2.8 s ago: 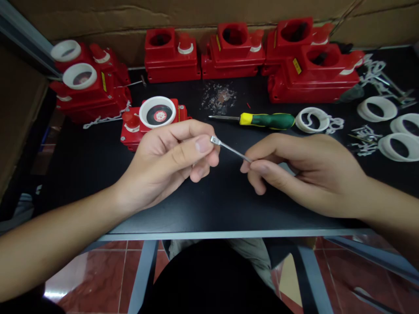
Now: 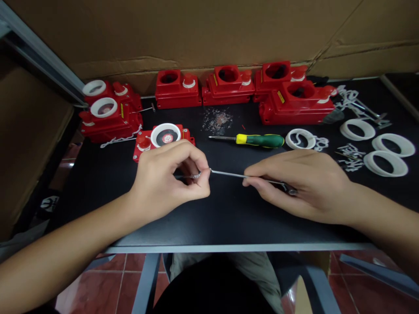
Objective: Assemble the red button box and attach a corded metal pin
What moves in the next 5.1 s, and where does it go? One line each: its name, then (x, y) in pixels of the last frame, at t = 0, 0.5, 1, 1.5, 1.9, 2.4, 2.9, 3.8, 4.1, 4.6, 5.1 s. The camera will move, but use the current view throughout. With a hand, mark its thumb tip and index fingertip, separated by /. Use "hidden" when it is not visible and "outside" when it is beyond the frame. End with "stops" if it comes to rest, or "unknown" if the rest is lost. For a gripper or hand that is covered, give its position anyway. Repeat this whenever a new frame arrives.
T-shaped metal pin: (241, 176) (238, 179) (236, 185) (237, 188) (236, 188) (234, 190) (231, 188) (214, 192) (240, 198) hidden hidden
white cord: (196, 176) (198, 168) (200, 160) (200, 159) hidden hidden hidden (210, 194) (212, 202) (215, 197) (225, 195)
left hand: (201, 173)/(203, 176) (198, 169)/(202, 179) (207, 182)/(201, 192) (207, 182)/(198, 190) (205, 182)/(197, 191) (201, 180)/(204, 188) (199, 183)/(202, 191) (213, 195)/(204, 192) (213, 204)/(207, 203) (220, 193)/(214, 200) (227, 201)/(223, 193)
right hand: (250, 184)/(244, 183) (245, 184)/(241, 186) (244, 189)/(242, 197) (242, 191)/(249, 203) (238, 192)/(262, 206) (240, 195)/(252, 205) (239, 193)/(246, 197) (213, 196)/(215, 190) (218, 199)/(217, 199) (218, 198)/(220, 195) (223, 197)/(230, 196)

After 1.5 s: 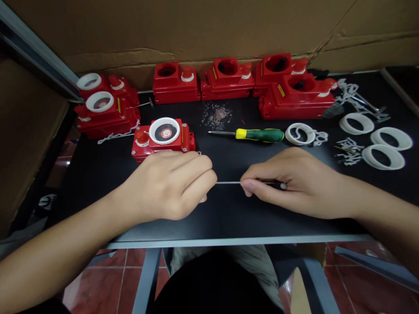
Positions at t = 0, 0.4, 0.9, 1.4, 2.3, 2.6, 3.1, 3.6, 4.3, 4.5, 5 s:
T-shaped metal pin: (237, 182) (235, 183) (233, 184) (230, 183) (213, 186) (240, 192) hidden hidden hidden hidden hidden
white cord: (199, 154) hidden hidden hidden (210, 188) (211, 196) (215, 191) (225, 189) (231, 188) (232, 191) (225, 182)
left hand: (207, 176)/(198, 185) (205, 177)/(197, 186) (200, 175)/(204, 183) (198, 178)/(202, 185) (213, 189)/(204, 186) (212, 198)/(207, 197) (220, 188)/(214, 193) (227, 195)/(223, 187) (232, 200)/(226, 197) (231, 200)/(228, 200) (224, 194)/(222, 192)
right hand: (242, 185)/(248, 197) (238, 186)/(262, 200) (240, 189)/(252, 199) (238, 188)/(245, 192) (213, 191)/(215, 184) (218, 193)/(216, 193) (218, 192)/(220, 189) (223, 191)/(230, 190) (232, 189)/(234, 193) (234, 191)/(235, 196) (225, 187)/(236, 180)

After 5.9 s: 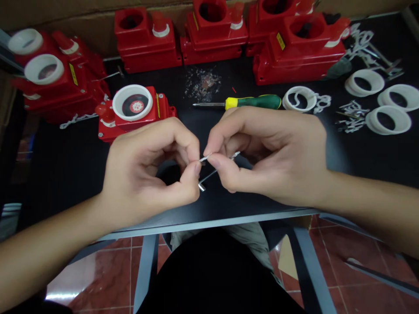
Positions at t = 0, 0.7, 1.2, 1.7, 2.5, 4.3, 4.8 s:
T-shaped metal pin: (215, 172) (212, 139) (228, 161) (218, 170) (212, 160) hidden hidden
white cord: (203, 159) (198, 142) (193, 153) (206, 159) (206, 152) (205, 152) (197, 169)
left hand: (216, 177)/(200, 170) (205, 146)/(201, 149) (208, 148)/(200, 163) (217, 157)/(206, 164) (214, 155)/(205, 166) (220, 157)/(207, 175) (216, 155)/(203, 174)
right hand: (205, 173)/(215, 160) (212, 145)/(226, 119) (205, 159)/(215, 141) (207, 179)/(219, 172) (205, 181)/(217, 176) unknown

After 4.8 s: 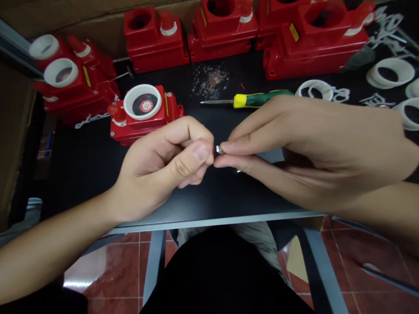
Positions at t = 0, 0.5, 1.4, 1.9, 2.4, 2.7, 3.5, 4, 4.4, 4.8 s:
T-shaped metal pin: hidden (223, 157) (225, 162) (213, 147) hidden hidden hidden (247, 163) (245, 164) (243, 166)
white cord: (207, 166) (198, 183) (204, 160) (206, 153) (211, 141) hidden hidden hidden hidden (218, 167)
left hand: (226, 152)/(212, 171) (213, 151)/(208, 173) (225, 151)/(199, 175) (217, 142)/(214, 158) (214, 143)/(220, 141) (223, 151)/(223, 141) (218, 151)/(220, 156) (228, 167)/(226, 169) (226, 172)/(215, 173) (219, 173)/(217, 174)

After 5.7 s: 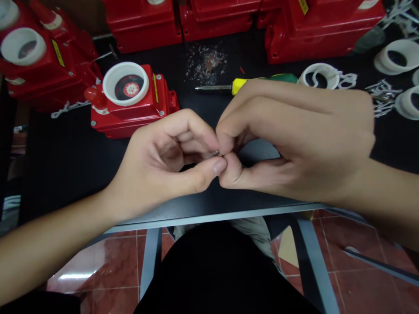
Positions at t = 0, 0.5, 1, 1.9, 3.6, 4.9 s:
T-shaped metal pin: (248, 161) (249, 168) hidden hidden hidden (193, 172)
white cord: (215, 154) (205, 165) hidden hidden (207, 143) (206, 139)
left hand: (224, 167)/(224, 160) (227, 173)/(226, 170) (214, 162)/(215, 155) (237, 179)/(219, 169) unknown
right hand: (225, 146)/(227, 153) (226, 160)/(227, 163) (230, 157)/(210, 143) (225, 160)/(223, 159) (210, 153)/(232, 137) (226, 130)/(236, 150)

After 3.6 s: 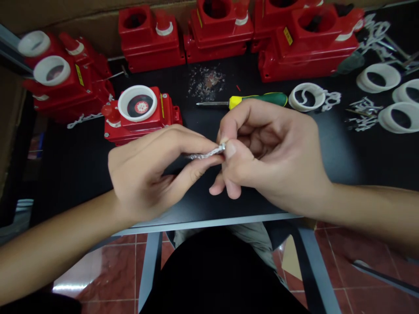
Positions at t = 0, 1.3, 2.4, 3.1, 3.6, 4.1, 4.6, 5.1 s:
T-shaped metal pin: hidden (194, 179) hidden hidden hidden (214, 149) (186, 179) (185, 178)
white cord: (206, 154) (206, 150) (223, 144) (231, 166) (227, 151) (246, 105) (212, 127) (198, 145)
right hand: (209, 162)/(227, 150) (223, 143)/(232, 160) (210, 155)/(239, 167) (216, 168)/(251, 176) (244, 136)/(270, 159) (304, 66)/(337, 94) (226, 119)/(240, 138) (208, 149)/(218, 159)

